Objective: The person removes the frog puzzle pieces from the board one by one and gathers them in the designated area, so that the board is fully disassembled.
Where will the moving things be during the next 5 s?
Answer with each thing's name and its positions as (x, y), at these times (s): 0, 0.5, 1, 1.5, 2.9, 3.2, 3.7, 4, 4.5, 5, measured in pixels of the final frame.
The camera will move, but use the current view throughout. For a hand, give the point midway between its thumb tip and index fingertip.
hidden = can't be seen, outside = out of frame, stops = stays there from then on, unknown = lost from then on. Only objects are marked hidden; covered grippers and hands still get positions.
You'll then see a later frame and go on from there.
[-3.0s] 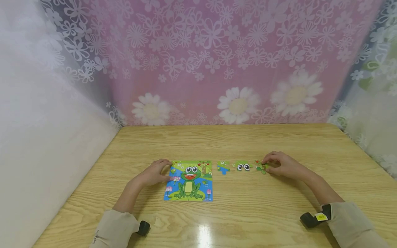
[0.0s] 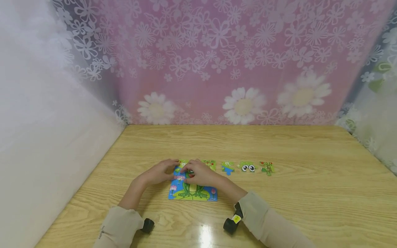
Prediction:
blue puzzle piece with pink lotus: (181, 178) (180, 178) (180, 177) (180, 176) (198, 174) (208, 173) (223, 174) (228, 178) stops
right hand: (187, 177) (186, 177) (186, 178) (186, 178) (204, 176) (214, 176) (229, 177) (234, 181) (234, 184) (234, 184)

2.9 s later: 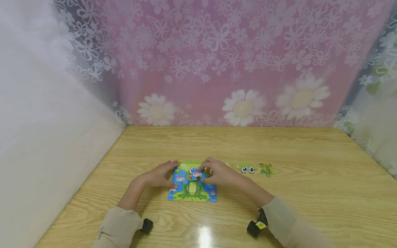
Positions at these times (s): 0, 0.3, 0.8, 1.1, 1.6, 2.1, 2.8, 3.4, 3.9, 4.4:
blue puzzle piece with pink lotus: (197, 174) (208, 174) (222, 174) (227, 179) stops
right hand: (203, 176) (214, 177) (229, 178) (234, 182) (234, 185) (234, 185) (234, 186) (218, 180) (199, 179) (197, 180)

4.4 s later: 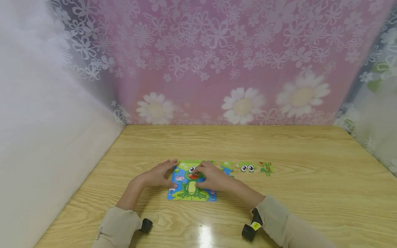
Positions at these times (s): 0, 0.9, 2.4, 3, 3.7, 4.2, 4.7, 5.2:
frog mouth puzzle piece: (194, 178) (194, 177) (229, 174) (244, 175) (249, 180) stops
right hand: (197, 180) (198, 178) (234, 174) (250, 176) (254, 182) stops

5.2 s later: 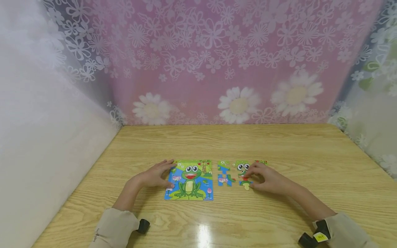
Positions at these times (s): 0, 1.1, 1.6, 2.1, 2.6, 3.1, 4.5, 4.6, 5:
blue and green edge puzzle piece: (206, 179) (206, 179) (206, 178) (205, 178) (206, 177) (206, 178) (206, 176) (207, 176) (220, 173)
right hand: (250, 181) (209, 177) (208, 178) (208, 179) (207, 179) (207, 179) (208, 177) (210, 176) (223, 173)

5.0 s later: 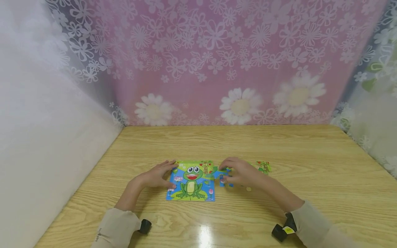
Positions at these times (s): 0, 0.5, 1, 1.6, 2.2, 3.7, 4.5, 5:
blue and green edge puzzle piece: (221, 174) (239, 174) (258, 175) (267, 180) stops
right hand: (225, 174) (243, 175) (264, 176) (272, 180) (273, 184) (242, 174) (191, 181) (185, 185)

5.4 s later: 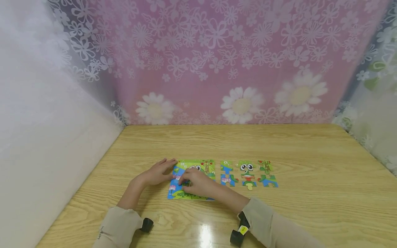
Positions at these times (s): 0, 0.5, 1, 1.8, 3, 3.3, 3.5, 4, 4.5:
lily pad corner puzzle piece: (176, 192) (176, 191) (177, 190) (202, 187) (229, 196) stops
right hand: (185, 187) (185, 186) (185, 185) (208, 183) (234, 193) (235, 193) (235, 194) (235, 195) (232, 193)

